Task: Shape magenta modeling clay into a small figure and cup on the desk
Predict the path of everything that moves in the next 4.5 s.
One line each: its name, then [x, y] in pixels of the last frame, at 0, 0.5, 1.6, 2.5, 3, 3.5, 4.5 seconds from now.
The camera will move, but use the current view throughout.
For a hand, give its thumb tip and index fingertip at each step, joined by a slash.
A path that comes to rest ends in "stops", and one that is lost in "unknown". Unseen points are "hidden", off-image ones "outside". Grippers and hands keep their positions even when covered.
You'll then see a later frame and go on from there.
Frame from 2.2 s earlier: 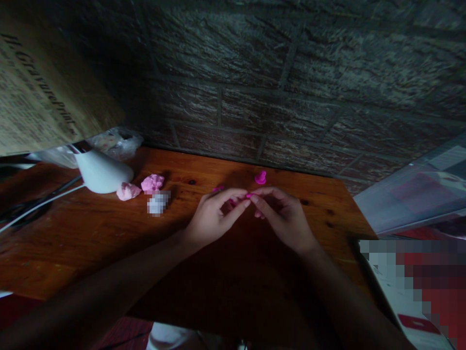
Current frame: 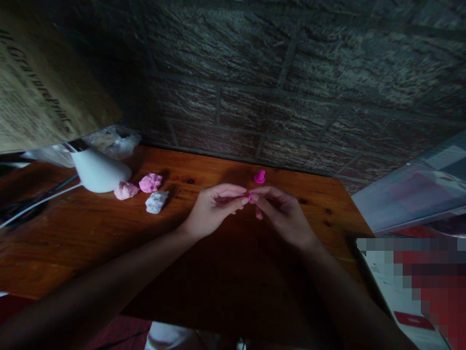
left hand: [250, 203]/[248, 194] [247, 197]/[247, 194] [241, 195]/[243, 183] [243, 194]/[242, 182] [245, 196]/[249, 187] [246, 200]/[249, 187] [246, 200]/[248, 191]
right hand: [251, 198]/[246, 196] [249, 199]/[244, 199] [251, 194]/[248, 192] [246, 203]/[246, 191] [245, 207]/[243, 196] stops

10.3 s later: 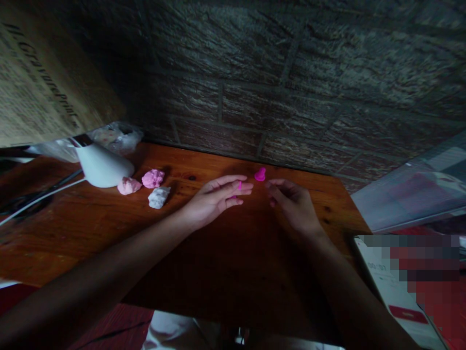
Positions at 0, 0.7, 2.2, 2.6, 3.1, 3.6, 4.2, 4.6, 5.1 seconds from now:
small magenta clay piece: [240, 185] [237, 178] [247, 191] [248, 192] [246, 193] [247, 193] hidden hidden hidden
magenta clay figure: [260, 175] [260, 175] [252, 195] [252, 195] [250, 196] [251, 196] [252, 196] [253, 195] [253, 192]
left hand: [244, 186]/[246, 178] [235, 178]/[237, 177] [247, 196]/[249, 192] [249, 197]/[250, 195] [246, 199]/[250, 193] [244, 196]/[249, 195] [244, 198]/[252, 191] [248, 205]/[257, 194] [249, 205]/[257, 190]
right hand: [265, 184]/[263, 186] [257, 176]/[260, 166] [255, 196]/[255, 182] [253, 197]/[254, 182] [251, 199]/[253, 183] [251, 199]/[254, 182] [254, 197]/[255, 182] [254, 194]/[256, 181] [254, 193]/[257, 179]

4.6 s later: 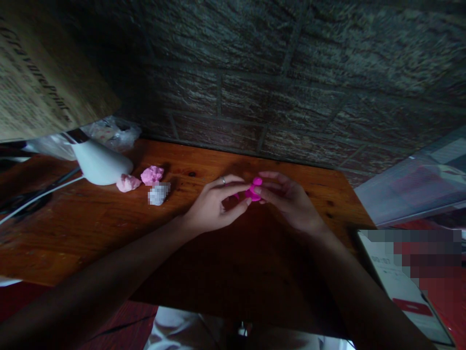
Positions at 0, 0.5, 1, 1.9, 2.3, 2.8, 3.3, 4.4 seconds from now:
left hand: [250, 200]/[258, 189] [250, 200]/[258, 185] [250, 198]/[254, 178] [251, 196]/[252, 185] [250, 197]/[251, 185] [249, 194]/[250, 184] [250, 192]/[247, 189] [248, 190]/[246, 192]

